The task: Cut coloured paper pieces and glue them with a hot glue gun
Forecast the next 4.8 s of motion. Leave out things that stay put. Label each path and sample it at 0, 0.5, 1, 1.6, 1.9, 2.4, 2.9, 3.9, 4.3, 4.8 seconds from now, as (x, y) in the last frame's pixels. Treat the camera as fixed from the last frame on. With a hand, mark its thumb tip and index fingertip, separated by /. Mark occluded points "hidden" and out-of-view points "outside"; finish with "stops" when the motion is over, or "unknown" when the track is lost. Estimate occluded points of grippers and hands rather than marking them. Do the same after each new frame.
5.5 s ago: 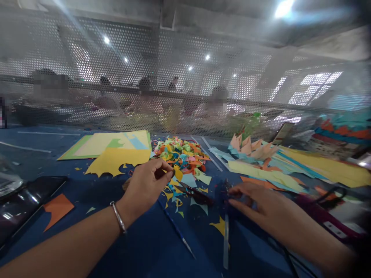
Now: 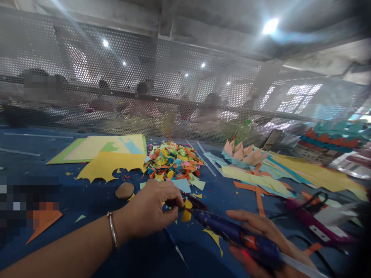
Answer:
dark blue hot glue gun: hidden hidden (254, 224) (234, 215) (217, 220) stops
small yellow paper cutout: (187, 212) (187, 213) (185, 206) (185, 199) (188, 201) (188, 202) (185, 202) (186, 203) (186, 201) (187, 199)
left hand: (172, 208)/(181, 212) (173, 208)/(181, 212) (172, 204)/(178, 204) (176, 200)/(178, 199) (177, 201)/(182, 205) (176, 204)/(182, 208) (174, 202)/(180, 204) (176, 204)/(180, 207) (179, 201)/(180, 205) (180, 199)/(179, 204)

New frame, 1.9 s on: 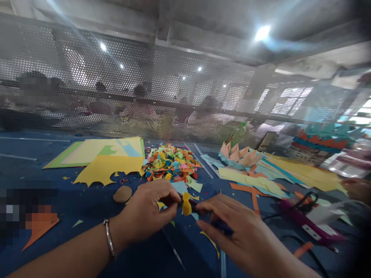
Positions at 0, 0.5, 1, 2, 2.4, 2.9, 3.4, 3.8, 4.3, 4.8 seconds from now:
small yellow paper cutout: (186, 204) (185, 205) (183, 204) (183, 206) (184, 203) (184, 202) (184, 203) (186, 204) (185, 208) (170, 181)
left hand: (175, 204)/(180, 207) (175, 206)/(180, 210) (172, 204)/(178, 207) (174, 207)/(178, 209) (177, 204)/(178, 208) (178, 202)/(177, 207) (179, 203)/(179, 207) (179, 206)/(184, 206) (177, 208)/(180, 207) (166, 183)/(163, 181)
right hand: (205, 221)/(199, 214) (194, 214)/(187, 217) (195, 211)/(189, 207) (192, 213)/(186, 204) (191, 211)/(187, 200) (193, 212)/(188, 197) (194, 210)/(188, 203) (196, 209)/(187, 205) (194, 212)/(186, 208) (196, 205)/(190, 206)

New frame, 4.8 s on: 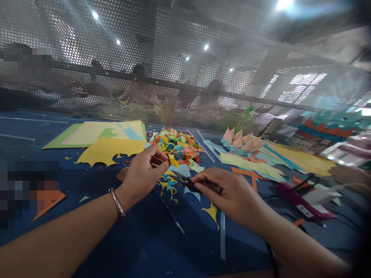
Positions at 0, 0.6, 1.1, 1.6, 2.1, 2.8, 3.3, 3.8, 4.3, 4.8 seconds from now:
small yellow paper cutout: (173, 162) (174, 164) (175, 167) (183, 172) (183, 174) (182, 172) (184, 173) (183, 175) (179, 170) (180, 170)
left hand: (168, 164)/(166, 162) (169, 164)/(167, 164) (170, 169)/(170, 168) (175, 174)/(176, 177) (174, 175)/(177, 177) (172, 173)/(175, 174) (174, 174)/(176, 179) (174, 176)/(176, 179) (171, 170)/(172, 173) (173, 173)/(174, 177)
right hand: (198, 184)/(192, 185) (182, 193)/(177, 195) (196, 173)/(194, 176) (192, 173)/(188, 177) (191, 174)/(189, 178) (193, 170)/(189, 169) (188, 171)/(188, 172) (187, 172)/(187, 174) (184, 175)/(185, 175) (189, 175)/(186, 178)

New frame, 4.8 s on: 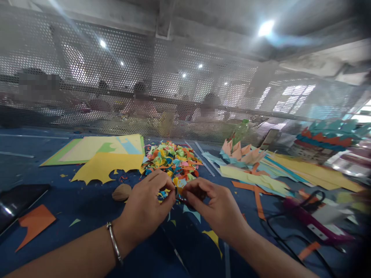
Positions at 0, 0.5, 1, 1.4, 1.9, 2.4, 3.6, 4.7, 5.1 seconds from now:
light blue paper piece: (181, 184) (181, 184) (181, 184) (181, 184) (179, 187) (172, 176) (148, 152) (171, 175) (170, 175)
left hand: (171, 191)/(172, 196) (170, 191)/(173, 184) (170, 186)/(170, 183) (170, 148)/(170, 149) (168, 187)/(169, 185) (162, 174)/(162, 176) (155, 154)/(152, 152) (174, 183)/(181, 182) (176, 179)/(183, 178)
right hand: (188, 193)/(185, 196) (189, 191)/(185, 194) (190, 189)/(188, 192) (193, 187)/(191, 192) (198, 180)/(196, 185) (188, 198)/(187, 202) (153, 190)/(149, 184) (176, 180)/(172, 181) (176, 181)/(176, 168)

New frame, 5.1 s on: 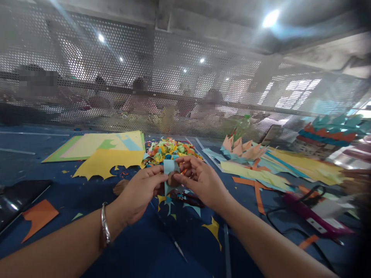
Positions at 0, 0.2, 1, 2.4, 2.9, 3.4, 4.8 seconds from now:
light blue paper piece: (170, 169) (170, 169) (170, 164) (167, 171) (171, 167) (161, 161) (164, 157)
brown round template: (173, 180) (174, 181) (174, 174) (171, 184) (172, 181) (162, 169) (167, 169)
dark-handled scissors: (191, 199) (191, 199) (191, 199) (191, 199) (191, 199) (191, 199) (186, 185)
left hand: (175, 174)/(183, 173) (180, 177)/(185, 174) (174, 171)/(181, 171) (174, 185)/(178, 183) (177, 184)/(168, 156) (169, 172)/(167, 171) (174, 171)/(171, 167)
right hand: (176, 176)/(175, 163) (176, 178)/(175, 164) (178, 182)/(175, 169) (178, 191)/(167, 181) (178, 174)/(183, 179) (181, 183)/(182, 187) (180, 165)/(179, 176)

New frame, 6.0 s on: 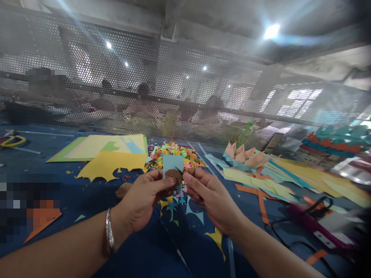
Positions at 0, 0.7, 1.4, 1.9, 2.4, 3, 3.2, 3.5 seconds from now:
left hand: (181, 178)/(177, 178) (178, 180)/(177, 181) (177, 182)/(178, 182) (175, 182)/(179, 183) (173, 182)/(179, 184) (172, 182)/(177, 187) (174, 180)/(178, 185) (173, 178)/(174, 179)

